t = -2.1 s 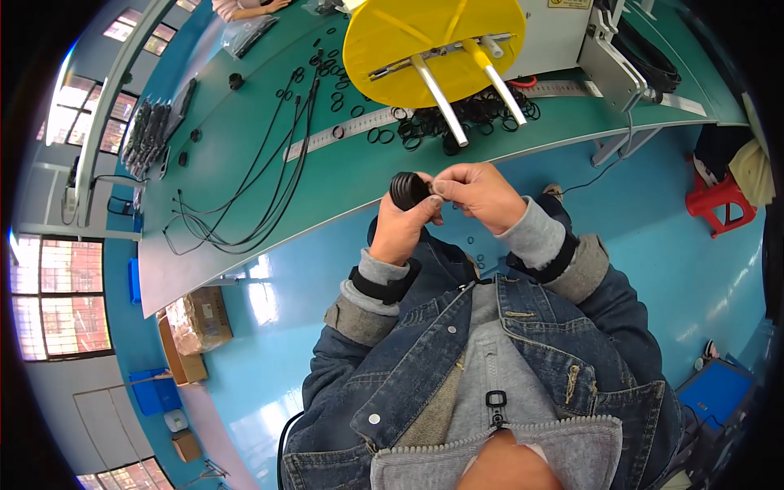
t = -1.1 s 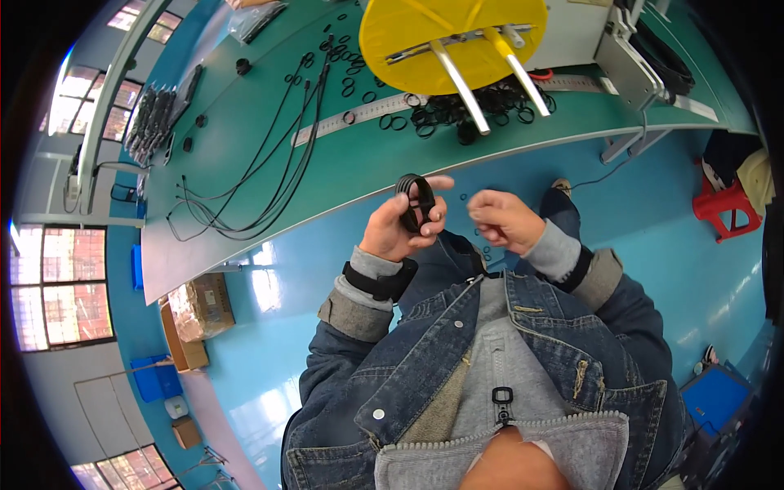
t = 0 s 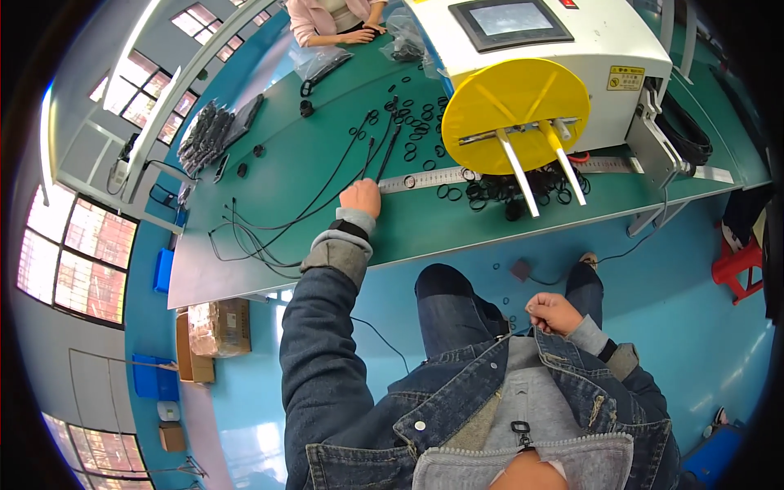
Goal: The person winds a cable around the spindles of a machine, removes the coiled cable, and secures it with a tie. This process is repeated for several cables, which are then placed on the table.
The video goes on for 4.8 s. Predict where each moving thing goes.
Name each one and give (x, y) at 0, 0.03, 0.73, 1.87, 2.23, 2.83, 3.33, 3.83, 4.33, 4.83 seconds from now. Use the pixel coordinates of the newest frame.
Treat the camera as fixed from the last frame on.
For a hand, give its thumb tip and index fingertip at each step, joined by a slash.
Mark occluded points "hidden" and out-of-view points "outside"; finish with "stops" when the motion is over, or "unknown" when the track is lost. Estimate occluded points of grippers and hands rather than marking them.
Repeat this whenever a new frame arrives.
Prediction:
black cable: (364, 202) (363, 202) (412, 278) (464, 160) (455, 178) (460, 274) (488, 220) (489, 166) (461, 152) (458, 160)
left hand: (372, 193)/(365, 193) (366, 188)/(360, 189) (419, 274)/(436, 264) (492, 149)/(489, 144) (467, 174)/(462, 166) (484, 271)/(482, 263) (498, 235)/(501, 204) (491, 173)/(498, 151) (473, 156)/(474, 144) (465, 161)/(466, 154)
right hand: (529, 310)/(529, 316) (530, 309)/(530, 315) (543, 277)/(543, 246) (587, 195)/(591, 193) (589, 261)/(594, 255) (581, 239)/(609, 214) (595, 221)/(601, 210) (598, 199)/(602, 186) (556, 158)/(561, 153) (568, 176)/(577, 185)

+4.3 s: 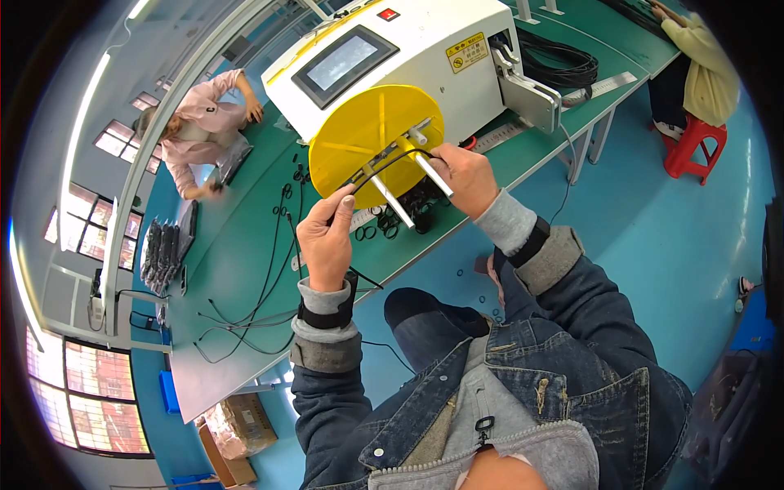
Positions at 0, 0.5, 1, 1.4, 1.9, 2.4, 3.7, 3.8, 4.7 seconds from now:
black cable: (343, 200) (348, 206) (374, 198) (404, 183) (408, 172) (406, 179) (417, 191) (430, 202) (451, 293)
left hand: (350, 200)/(349, 188) (353, 204)/(353, 197) (366, 214)/(362, 205) (394, 217)/(387, 204) (427, 192)/(423, 183) (416, 201)/(370, 165) (423, 206)/(405, 206) (434, 220)/(416, 219) (471, 312)/(470, 306)
right hand: (431, 161)/(434, 154) (454, 169)/(469, 172) (495, 217)/(503, 221) (480, 223)/(487, 228) (442, 194)/(449, 193) (431, 193)/(431, 137) (428, 198)/(428, 193) (437, 209)/(436, 202) (459, 290)/(457, 276)

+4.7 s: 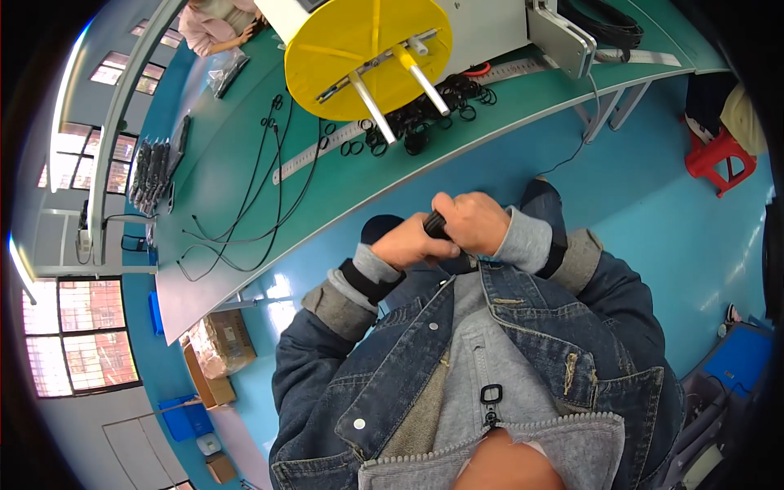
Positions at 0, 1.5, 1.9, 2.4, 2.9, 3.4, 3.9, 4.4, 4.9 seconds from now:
black cable: (436, 225) (427, 213) (433, 222) (402, 224) (273, 59) stops
black cable: (292, 211) (292, 211) (292, 211) (292, 211) (292, 211) (287, 210) (213, 174) (212, 300) (257, 278)
small black elastic band: hidden (456, 199) (430, 218) (391, 220) hidden hidden hidden hidden hidden
left hand: (454, 252)/(455, 244) (445, 227)/(441, 224) (445, 242)/(447, 226) (375, 214)/(406, 206) (237, 126)/(226, 121) (310, 180)/(307, 176) (223, 159)/(227, 152) (225, 317)/(236, 305) (251, 285)/(264, 278)
right hand: (445, 225)/(445, 209) (455, 216)/(445, 212) (437, 239)/(420, 208) (477, 205)/(477, 207) (485, 224)/(488, 227) (467, 222)/(470, 226) (481, 224)/(480, 226) (364, 190)/(332, 132) (430, 228)/(406, 199)

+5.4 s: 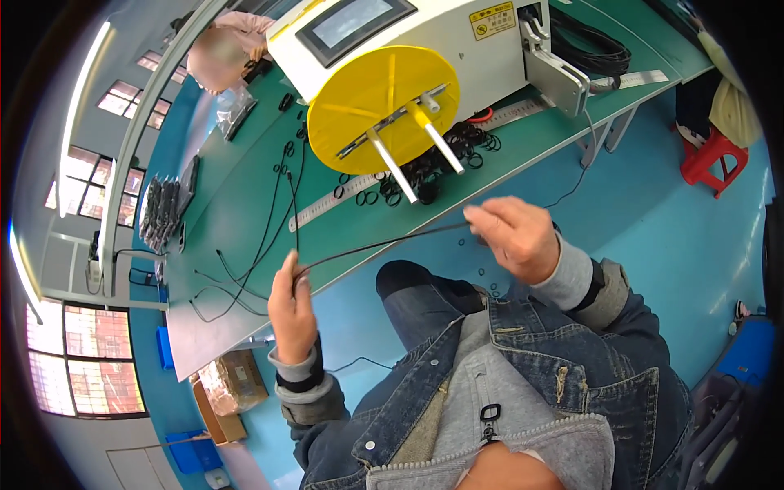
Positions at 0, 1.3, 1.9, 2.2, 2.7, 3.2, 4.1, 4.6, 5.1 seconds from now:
black cable: (312, 265) (348, 176) (395, 153) (410, 153) (426, 139) (422, 139) (427, 145) (436, 148) (465, 184)
left hand: (311, 278)/(300, 257) (356, 174)/(351, 167) (382, 184)/(376, 172) (408, 168)/(399, 156) (424, 170)/(420, 157) (417, 179)/(407, 158) (417, 165)/(404, 153) (421, 162)/(414, 157) (450, 197)/(437, 193)
right hand: (483, 230)/(474, 215) (535, 194)/(538, 196) (521, 202)/(522, 205) (511, 198)/(511, 200) (450, 175)/(454, 172) (444, 168)/(447, 152) (431, 165)/(423, 141) (421, 172)/(428, 158) (445, 183)/(448, 181)

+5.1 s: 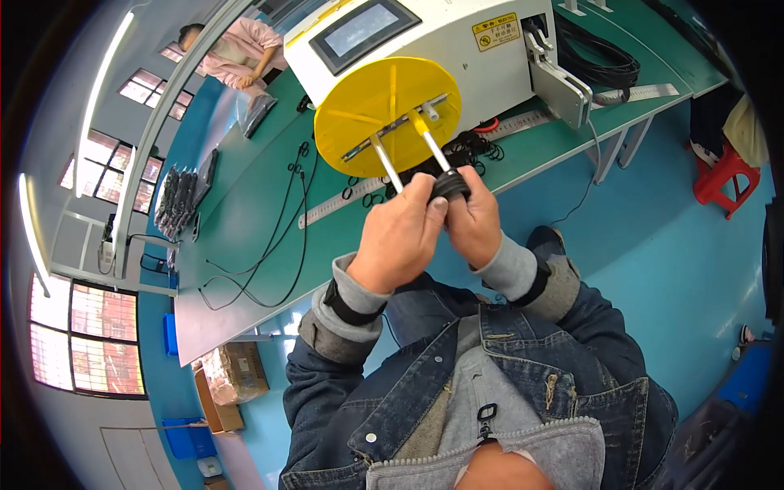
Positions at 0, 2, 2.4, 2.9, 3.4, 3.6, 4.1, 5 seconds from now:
black cable: (447, 186) (461, 224) (464, 243) (433, 276) (369, 255) (347, 252) (321, 243) (428, 246)
small black elastic band: hidden hidden hidden hidden (376, 199) (376, 199) (368, 198) (444, 222)
left hand: (439, 200)/(428, 196) (449, 226)/(441, 217) (454, 250)/(444, 228) (462, 292)/(458, 292) (417, 260)/(410, 257) (398, 251)/(391, 246) (371, 233)/(363, 230) (458, 265)/(454, 257)
right hand: (438, 186)/(442, 185) (472, 212)/(472, 201) (463, 222)/(463, 211) (446, 268)/(448, 256) (397, 203)/(402, 200) (391, 198)/(395, 198) (375, 197)/(382, 195) (460, 248)/(454, 226)

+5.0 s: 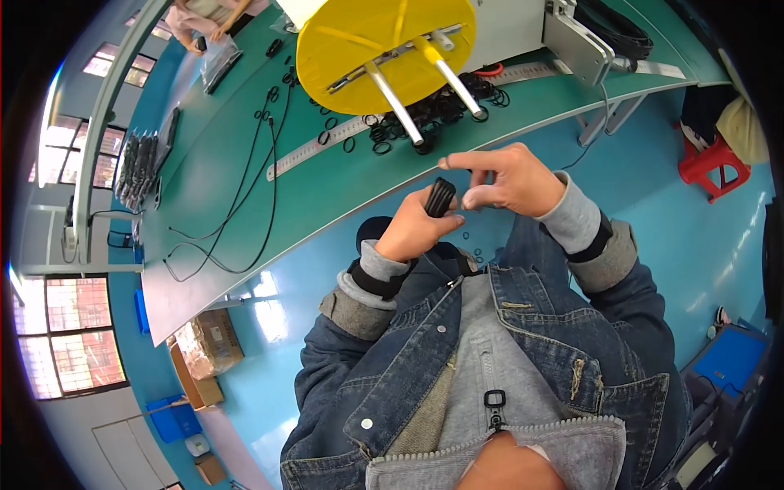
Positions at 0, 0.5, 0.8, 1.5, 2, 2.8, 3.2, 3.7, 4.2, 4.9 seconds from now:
black cable: (440, 198) (398, 186) (350, 194) (306, 175) (257, 44) stops
black cable: (265, 246) (265, 246) (265, 246) (265, 246) (265, 246) (299, 192) (362, 122) (364, 87) (351, 104) (415, 93)
small black elastic band: (451, 171) (403, 185) (365, 195) (325, 177) hidden hidden hidden hidden hidden hidden
left hand: (461, 222)/(456, 212) (427, 212)/(434, 190) (351, 173)/(380, 173) (310, 144)/(325, 159) (265, 137)/(255, 139) (310, 179)/(320, 156) (388, 111)/(384, 102) (382, 82)/(381, 80) (360, 104)/(355, 91) (394, 121)/(387, 104)
right hand: (469, 203)/(461, 177) (459, 204)/(456, 194) (486, 213)/(485, 215) unknown

